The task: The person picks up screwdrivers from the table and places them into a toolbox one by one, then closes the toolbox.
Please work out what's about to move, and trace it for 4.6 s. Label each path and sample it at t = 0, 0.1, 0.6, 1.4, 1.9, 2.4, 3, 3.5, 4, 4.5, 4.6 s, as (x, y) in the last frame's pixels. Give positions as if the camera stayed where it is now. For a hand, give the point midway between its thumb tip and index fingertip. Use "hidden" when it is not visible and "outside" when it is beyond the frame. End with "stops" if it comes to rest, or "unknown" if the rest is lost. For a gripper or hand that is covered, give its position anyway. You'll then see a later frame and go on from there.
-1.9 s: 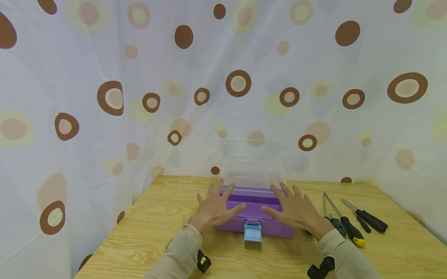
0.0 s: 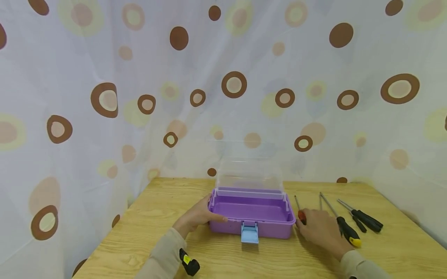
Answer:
orange and black screwdriver: (301, 215) (301, 215) (301, 214) (300, 210) (303, 204) (307, 199) (313, 189) (315, 182) (310, 181) stops
right hand: (301, 217) (302, 217) (301, 220) (307, 217) (311, 208) (317, 197) (323, 189) (325, 182) (322, 180) stops

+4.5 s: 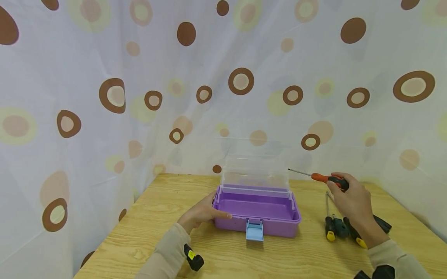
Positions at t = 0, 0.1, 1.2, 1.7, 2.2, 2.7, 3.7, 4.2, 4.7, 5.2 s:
orange and black screwdriver: (318, 177) (317, 178) (290, 191) (281, 202) (274, 208) (271, 211) (261, 210) stops
right hand: (330, 176) (330, 176) (304, 186) (294, 195) (284, 198) (279, 203) (282, 203) stops

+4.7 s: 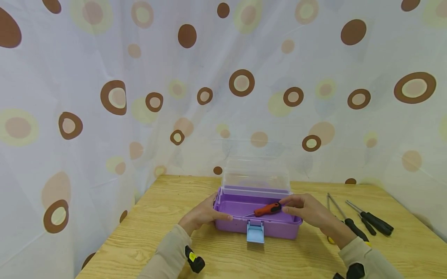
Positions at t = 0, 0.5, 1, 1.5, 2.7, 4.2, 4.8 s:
slim black screwdriver with yellow cap: (329, 208) (329, 208) (329, 208) (329, 208) (329, 208) (329, 219) (330, 217)
right hand: (284, 204) (285, 203) (292, 202) (302, 203) (321, 212) (325, 231) (330, 225)

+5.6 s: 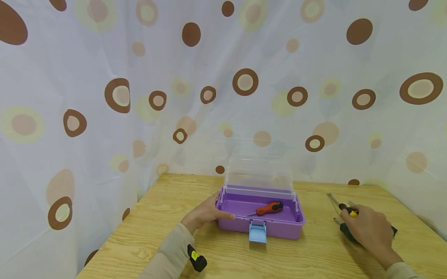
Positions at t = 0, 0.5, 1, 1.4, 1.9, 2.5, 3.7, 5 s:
slim black screwdriver with yellow cap: (342, 206) (341, 200) (340, 195) (342, 191) (342, 186) (334, 185) (295, 188) (274, 208)
right hand: (347, 206) (349, 202) (354, 196) (359, 193) (361, 190) (353, 188) (315, 190) (294, 197)

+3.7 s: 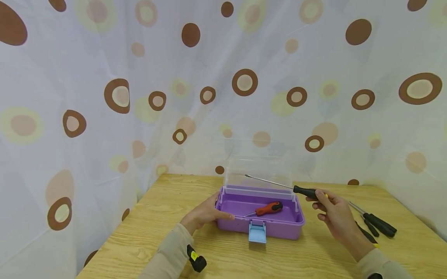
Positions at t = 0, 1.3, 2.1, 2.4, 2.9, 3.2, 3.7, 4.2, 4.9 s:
slim black screwdriver with yellow cap: (294, 188) (273, 208) (265, 217) stops
right hand: (315, 190) (294, 197) (294, 195) (296, 194) (297, 196) (298, 196) (304, 197) (314, 198) (331, 206)

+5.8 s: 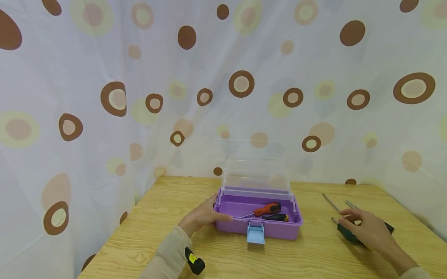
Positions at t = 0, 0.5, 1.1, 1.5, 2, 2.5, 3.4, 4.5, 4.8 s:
short green screwdriver: (345, 231) (345, 231) (346, 229) (346, 228) (348, 223) (347, 220) (346, 209) (338, 208) (330, 205)
right hand: (339, 213) (342, 220) (343, 230) (345, 230) (346, 222) (344, 216) (345, 206) (339, 204) (331, 201)

